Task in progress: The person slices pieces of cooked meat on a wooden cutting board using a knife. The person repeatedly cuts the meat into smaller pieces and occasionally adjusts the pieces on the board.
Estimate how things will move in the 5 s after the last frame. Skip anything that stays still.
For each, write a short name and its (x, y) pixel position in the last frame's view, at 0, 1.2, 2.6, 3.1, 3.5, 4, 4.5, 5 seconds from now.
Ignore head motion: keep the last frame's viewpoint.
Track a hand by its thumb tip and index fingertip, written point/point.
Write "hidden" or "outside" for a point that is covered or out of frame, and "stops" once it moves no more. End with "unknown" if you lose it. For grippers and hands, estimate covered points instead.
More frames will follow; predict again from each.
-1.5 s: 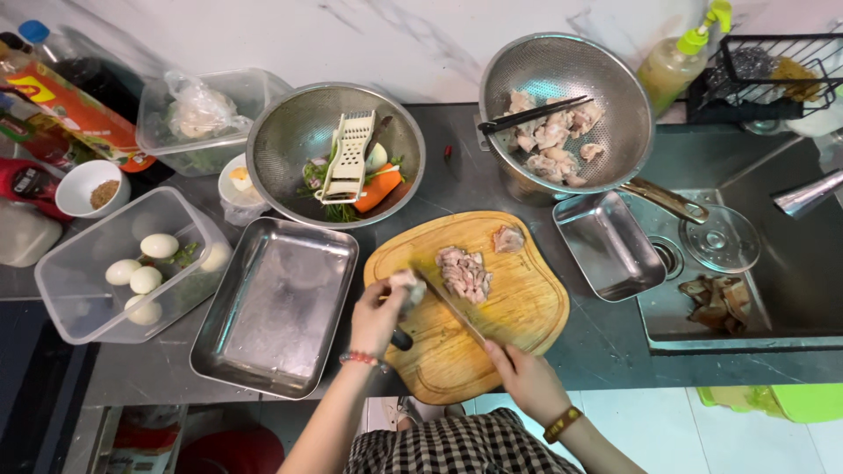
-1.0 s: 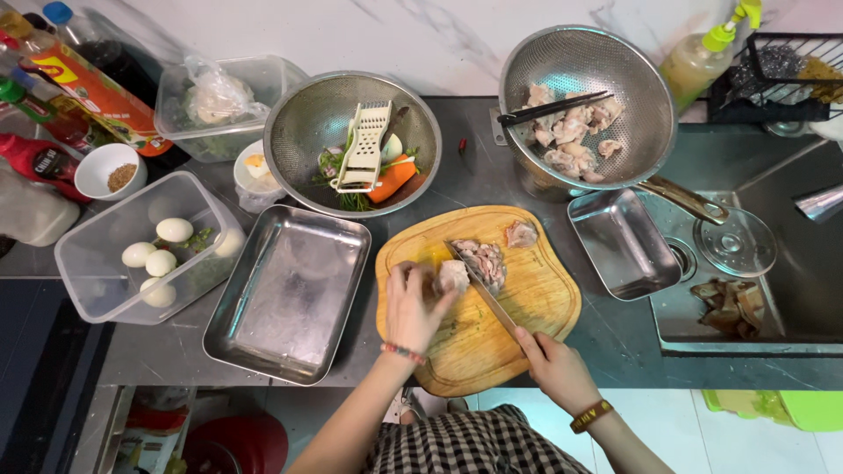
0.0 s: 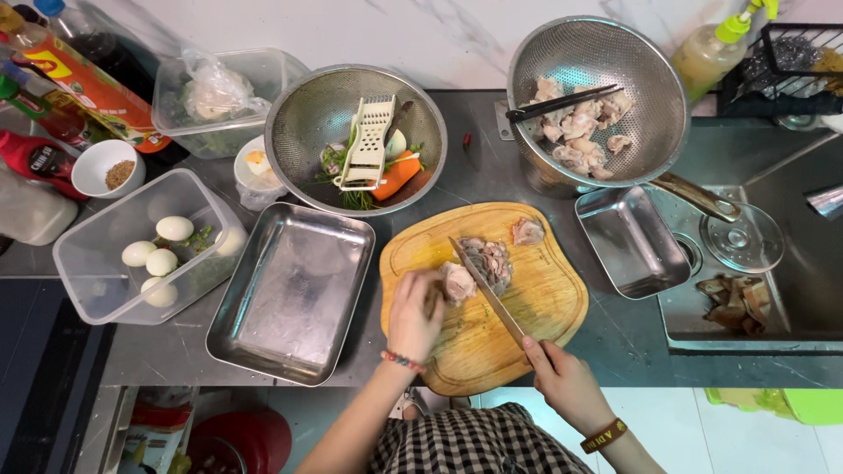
kitchen knife with black handle: (493, 300) (470, 311) (464, 289) (505, 302) (514, 297) (510, 316) (492, 329) (463, 296)
chunk of cooked meat: (457, 282) (456, 284) (431, 297) (446, 291) (444, 292) (460, 300) stops
pinkish piece of cooked meat: hidden hidden (461, 265) (460, 265) (450, 249) (443, 243) stops
left hand: (438, 294)/(442, 278) (461, 301)/(451, 287) (439, 311)/(433, 303) (445, 275)/(437, 265) (461, 252)/(445, 245) (457, 304)/(460, 306) (469, 316)/(462, 303) (470, 310)/(460, 299)
right hand: (526, 338)/(524, 369) (502, 362)/(514, 358) (492, 325)/(502, 353) (546, 348)/(545, 380) (536, 356)/(550, 385) (528, 363)/(531, 376) (528, 376)/(536, 375) (494, 339)/(505, 342)

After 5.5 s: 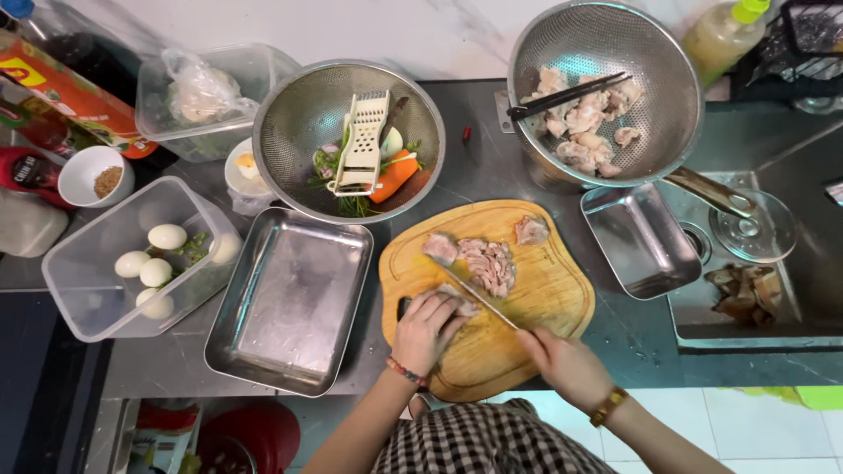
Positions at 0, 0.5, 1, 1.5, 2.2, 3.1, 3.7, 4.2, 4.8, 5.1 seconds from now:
kitchen knife with black handle: (479, 298) (456, 293) (447, 286) (479, 312) (454, 293) (488, 314) (489, 319) (487, 301) (476, 310) (452, 287)
right hand: (520, 338)/(529, 347) (490, 333)/(499, 324) (481, 323)/(495, 316) (524, 352)/(537, 353) (495, 334)/(503, 334) (528, 349)/(539, 347) (532, 354)/(540, 353) (528, 335)/(537, 342) (521, 345)/(532, 343) (488, 323)/(501, 326)

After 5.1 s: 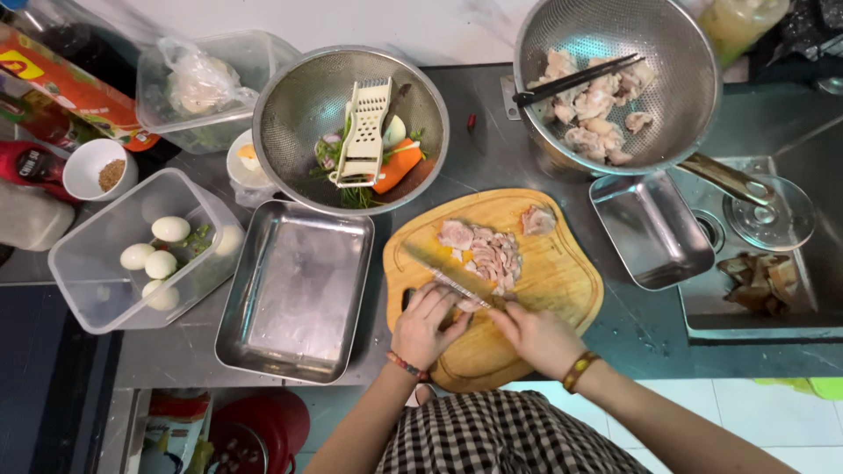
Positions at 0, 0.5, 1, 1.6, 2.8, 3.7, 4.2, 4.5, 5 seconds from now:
kitchen knife with black handle: (456, 279) (489, 307) (486, 303) (489, 307) (487, 281) (485, 296) (446, 293) (478, 308) (489, 288)
right hand: (491, 316)/(505, 319) (538, 340)/(553, 337) (531, 337)/(539, 331) (532, 338)/(544, 333) (528, 315)/(530, 329) (526, 334)/(542, 350) (485, 323)/(496, 321) (519, 341)/(537, 344) (529, 326)/(532, 342)

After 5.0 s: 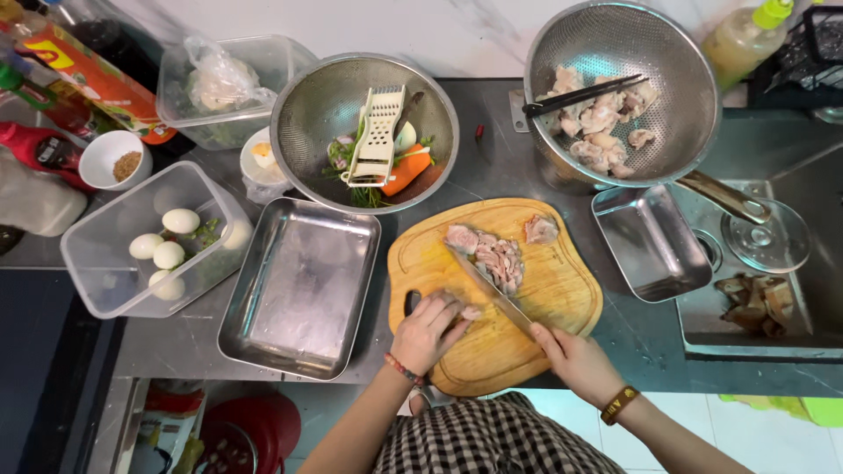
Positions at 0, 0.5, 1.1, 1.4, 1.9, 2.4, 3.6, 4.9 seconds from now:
kitchen knife with black handle: (495, 292) (492, 318) (465, 303) (496, 284) (492, 315) (453, 288) (483, 305) (476, 285)
right hand: (534, 330)/(535, 347) (538, 349)/(556, 351) (508, 337)/(520, 335) (533, 320)/(534, 333) (533, 350)/(545, 356) (493, 332)/(510, 333) (525, 347)/(539, 353) (517, 323)/(530, 330)

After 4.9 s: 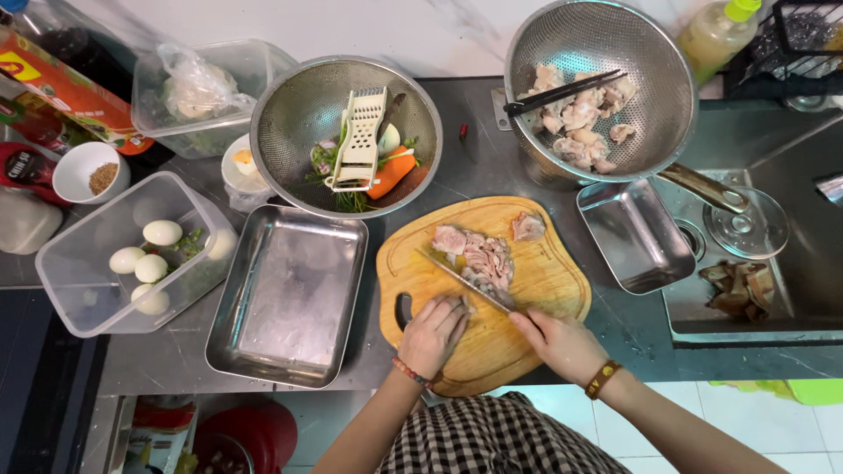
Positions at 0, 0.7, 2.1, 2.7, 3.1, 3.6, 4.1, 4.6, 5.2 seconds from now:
kitchen knife with black handle: (469, 283) (459, 294) (500, 315) (490, 282) (485, 288) (481, 301) (453, 270) (451, 262) (470, 286)
pinkish piece of cooked meat: (449, 240) (449, 240) (447, 239) (459, 286) (457, 286) (458, 287) (458, 287) (461, 294) (466, 296)
left hand: (469, 313)/(467, 305) (467, 312)/(465, 304) (456, 239)/(441, 223) (472, 311)/(441, 268) (460, 297)/(456, 273) (468, 298)/(460, 285) (462, 295)/(457, 279) (460, 302)/(459, 283) (465, 307)/(462, 287)
right hand: (511, 319)/(524, 325) (498, 331)/(517, 342) (552, 349)/(575, 381) (527, 318)/(545, 350) (521, 329)/(539, 352) (522, 350)/(546, 352) (485, 315)/(502, 305) (475, 303)/(495, 312) (505, 335)/(513, 326)

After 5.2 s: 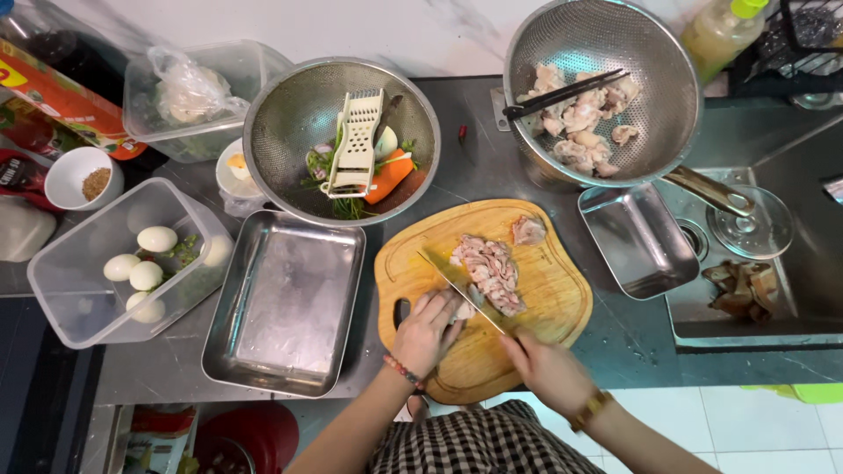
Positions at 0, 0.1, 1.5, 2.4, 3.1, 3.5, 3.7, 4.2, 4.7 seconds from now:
kitchen knife with black handle: (468, 294) (460, 287) (488, 287) (443, 286) (474, 316) (478, 318) (442, 286) (483, 292) (441, 295)
right hand: (504, 344)/(511, 333) (493, 331)/(508, 341) (524, 332)/(530, 350) (477, 329)/(491, 335) (517, 360)/(532, 350) (512, 358)/(523, 347) (473, 330)/(489, 326) (525, 340)/(528, 353) (479, 336)/(490, 328)

